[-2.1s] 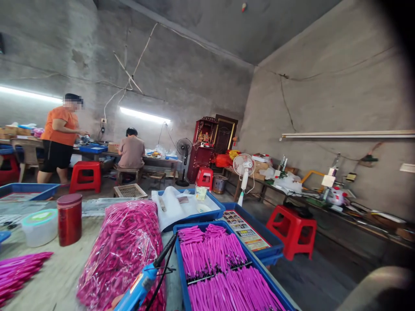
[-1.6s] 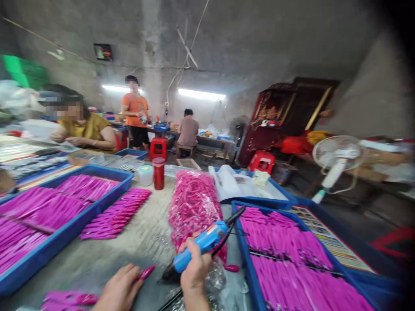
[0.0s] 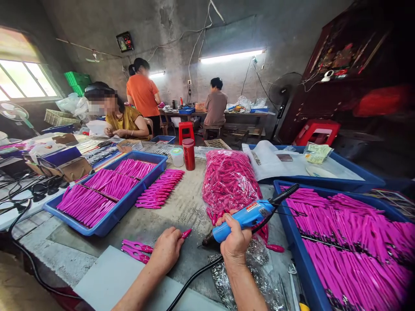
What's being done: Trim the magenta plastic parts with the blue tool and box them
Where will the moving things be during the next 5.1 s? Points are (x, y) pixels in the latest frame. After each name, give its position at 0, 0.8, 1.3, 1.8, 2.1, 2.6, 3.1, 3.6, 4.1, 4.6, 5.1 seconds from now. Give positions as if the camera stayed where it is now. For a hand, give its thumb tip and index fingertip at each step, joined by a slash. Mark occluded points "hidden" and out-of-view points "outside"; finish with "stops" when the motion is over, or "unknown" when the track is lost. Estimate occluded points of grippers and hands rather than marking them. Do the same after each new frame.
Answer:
magenta plastic part: (184, 236) (182, 233) (183, 231) (182, 232) (183, 231) (184, 232) (181, 228) (180, 230) (187, 248) (189, 251) (185, 242)
left hand: (180, 239)/(180, 246) (178, 234)/(179, 242) (180, 235)/(180, 241) (180, 234)/(180, 240) (180, 235)/(179, 243) (182, 236)/(182, 241) (178, 231)/(181, 235) (180, 232)/(180, 239) (183, 250)/(183, 256) (183, 250)/(183, 259) (183, 244)/(183, 253)

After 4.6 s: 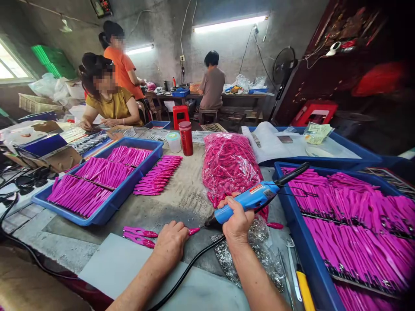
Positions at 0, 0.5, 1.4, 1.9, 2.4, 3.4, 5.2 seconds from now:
blue corded electric tool: (247, 200) (247, 199) (246, 198) (247, 201) (222, 200) (210, 194) hidden
magenta plastic part: (191, 232) (190, 227) (194, 228) (189, 234) (183, 235) (182, 235) (134, 235)
left hand: (185, 232)/(185, 240) (185, 227)/(185, 234) (185, 227)/(186, 233) (186, 233)/(186, 241) (188, 234)/(189, 241) (189, 236)/(190, 241) (145, 224)/(146, 229)
right hand: (230, 197)/(235, 196) (231, 196)/(235, 195) (232, 195)/(235, 194) (229, 198)/(235, 196) (199, 203)/(209, 197) (187, 202)/(198, 195) unknown

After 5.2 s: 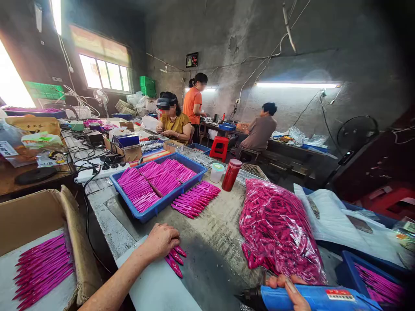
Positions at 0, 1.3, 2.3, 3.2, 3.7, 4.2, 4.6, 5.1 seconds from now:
blue corded electric tool: hidden (323, 301) (322, 299) (321, 298) (319, 297) (321, 297) (321, 298) (282, 253)
magenta plastic part: (178, 249) (175, 239) stops
magenta plastic part: hidden (199, 211) (217, 259) (216, 261) (215, 256) (215, 257) (217, 257) (219, 259)
left hand: (176, 240)/(175, 246) (195, 212)/(198, 212) (213, 259)/(211, 264) (211, 264)/(211, 266) (211, 258)/(211, 264) (211, 260)/(212, 262) (211, 260)/(212, 266) (213, 262)/(213, 268)

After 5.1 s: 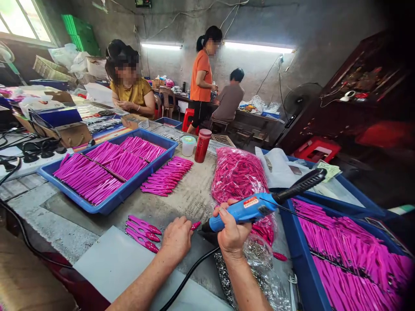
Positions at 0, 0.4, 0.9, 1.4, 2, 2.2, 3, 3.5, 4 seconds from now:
blue corded electric tool: (245, 210) (233, 204) (231, 203) (216, 196) (252, 214) (260, 220) (254, 215) (236, 201) (226, 195)
right hand: (222, 207)/(230, 204) (211, 203)/(220, 199) (211, 203)/(219, 199) (194, 203)/(201, 200) (225, 211)/(233, 208) (233, 215)/(241, 212) (231, 211)/(238, 208) (214, 200)/(222, 197) (206, 198)/(214, 195)

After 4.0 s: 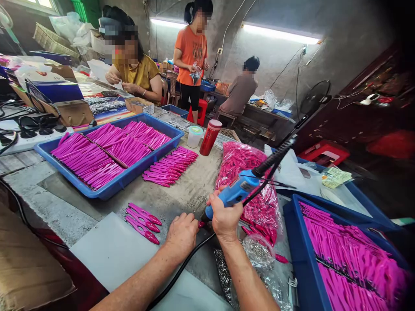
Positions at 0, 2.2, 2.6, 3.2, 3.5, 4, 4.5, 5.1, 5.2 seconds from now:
blue corded electric tool: (235, 192) hidden hidden (281, 238) stops
magenta plastic part: (200, 225) (147, 214) stops
magenta plastic part: hidden (162, 185) (162, 185) (181, 197) (189, 222) (193, 224) (197, 226) (201, 229) (203, 230)
left hand: (195, 227)/(195, 231) (160, 179)/(162, 178) (159, 179)/(163, 178) (172, 197)/(176, 196) (181, 220)/(183, 223) (188, 224)/(186, 227) (193, 226)/(190, 231) (195, 233)/(195, 237) (195, 234)/(195, 237)

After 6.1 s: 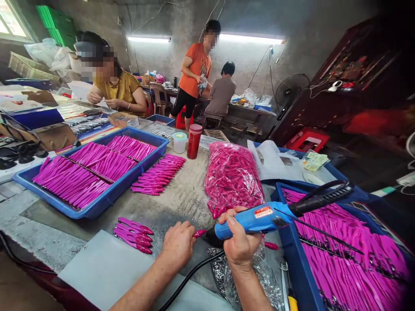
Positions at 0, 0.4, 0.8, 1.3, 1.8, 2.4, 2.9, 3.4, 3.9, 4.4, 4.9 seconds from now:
blue corded electric tool: (255, 219) (242, 216) (238, 213) (225, 207) (262, 225) (270, 229) (270, 229) (270, 227) (268, 227) (267, 227) (264, 225)
magenta plastic part: (197, 234) (197, 234) (198, 234) (198, 234) (195, 226) (191, 222) (190, 226) (199, 232) (200, 231) (200, 230) (196, 225)
left hand: (191, 239)/(192, 242) (192, 239)/(194, 242) (192, 239)/(194, 241) (192, 238)/(195, 242) (187, 229)/(190, 232) (184, 223)/(185, 228) (186, 227)/(185, 232) (195, 234)/(194, 239) (195, 233)/(194, 239) (194, 232)/(194, 239) (192, 228)/(192, 235)
right hand: (230, 215)/(239, 212) (218, 213)/(229, 208) (215, 212)/(225, 207) (202, 210)/(210, 206) (235, 218)/(243, 215) (246, 222)/(251, 221) (247, 222)/(252, 220) stops

